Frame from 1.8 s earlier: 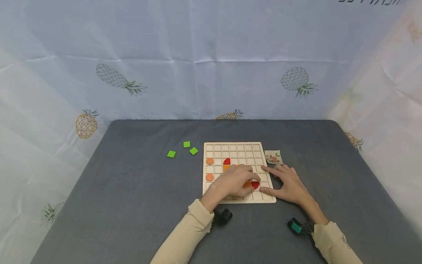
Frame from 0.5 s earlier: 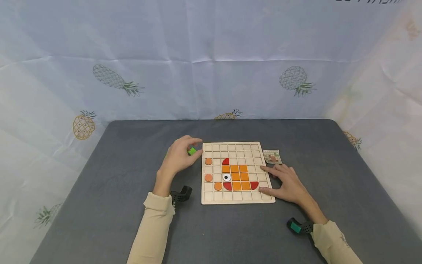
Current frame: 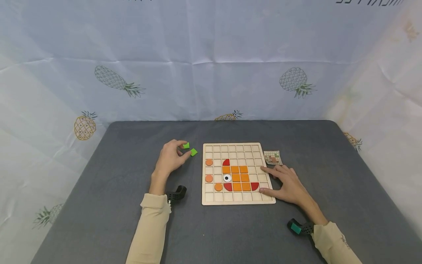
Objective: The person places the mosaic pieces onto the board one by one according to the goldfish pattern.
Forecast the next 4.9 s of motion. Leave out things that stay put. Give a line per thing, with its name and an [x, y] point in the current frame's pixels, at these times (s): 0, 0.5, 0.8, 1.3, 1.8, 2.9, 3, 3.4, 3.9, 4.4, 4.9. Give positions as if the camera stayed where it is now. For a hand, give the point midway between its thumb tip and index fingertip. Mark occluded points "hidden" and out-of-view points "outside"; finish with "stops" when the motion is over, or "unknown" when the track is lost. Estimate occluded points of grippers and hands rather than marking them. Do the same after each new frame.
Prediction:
green square tile: [193, 153] [193, 153] [193, 152] [193, 152] [193, 151] [201, 147] [206, 147] [228, 152] [249, 154] [252, 158] [247, 159]
left hand: [188, 148] [191, 153] [193, 154] [193, 153] [192, 153] [202, 148] [206, 149] [229, 153] [251, 157] [255, 159] [250, 161]

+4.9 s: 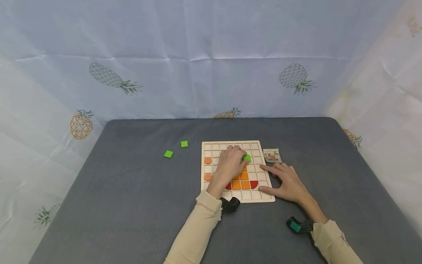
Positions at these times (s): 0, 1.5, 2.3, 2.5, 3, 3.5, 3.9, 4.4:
left hand: [249, 159] [243, 150] [176, 142] [167, 148] [164, 157] [165, 156] [166, 156] [165, 150]

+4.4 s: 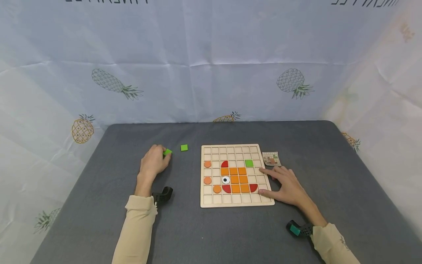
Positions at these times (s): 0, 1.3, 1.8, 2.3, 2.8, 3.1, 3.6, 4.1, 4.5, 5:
green square tile: [167, 153] [193, 140] [217, 139] [243, 149] [249, 154] stops
left hand: [165, 154] [193, 141] [218, 140] [245, 150] [251, 156] [249, 159] [250, 159] [234, 150] [199, 145] [185, 147]

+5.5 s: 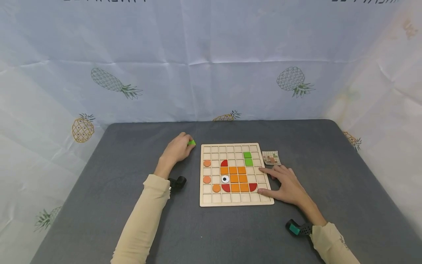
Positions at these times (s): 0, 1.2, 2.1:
green square tile: [192, 143] [258, 154] [257, 161]
left hand: [193, 144] [260, 157] [259, 165]

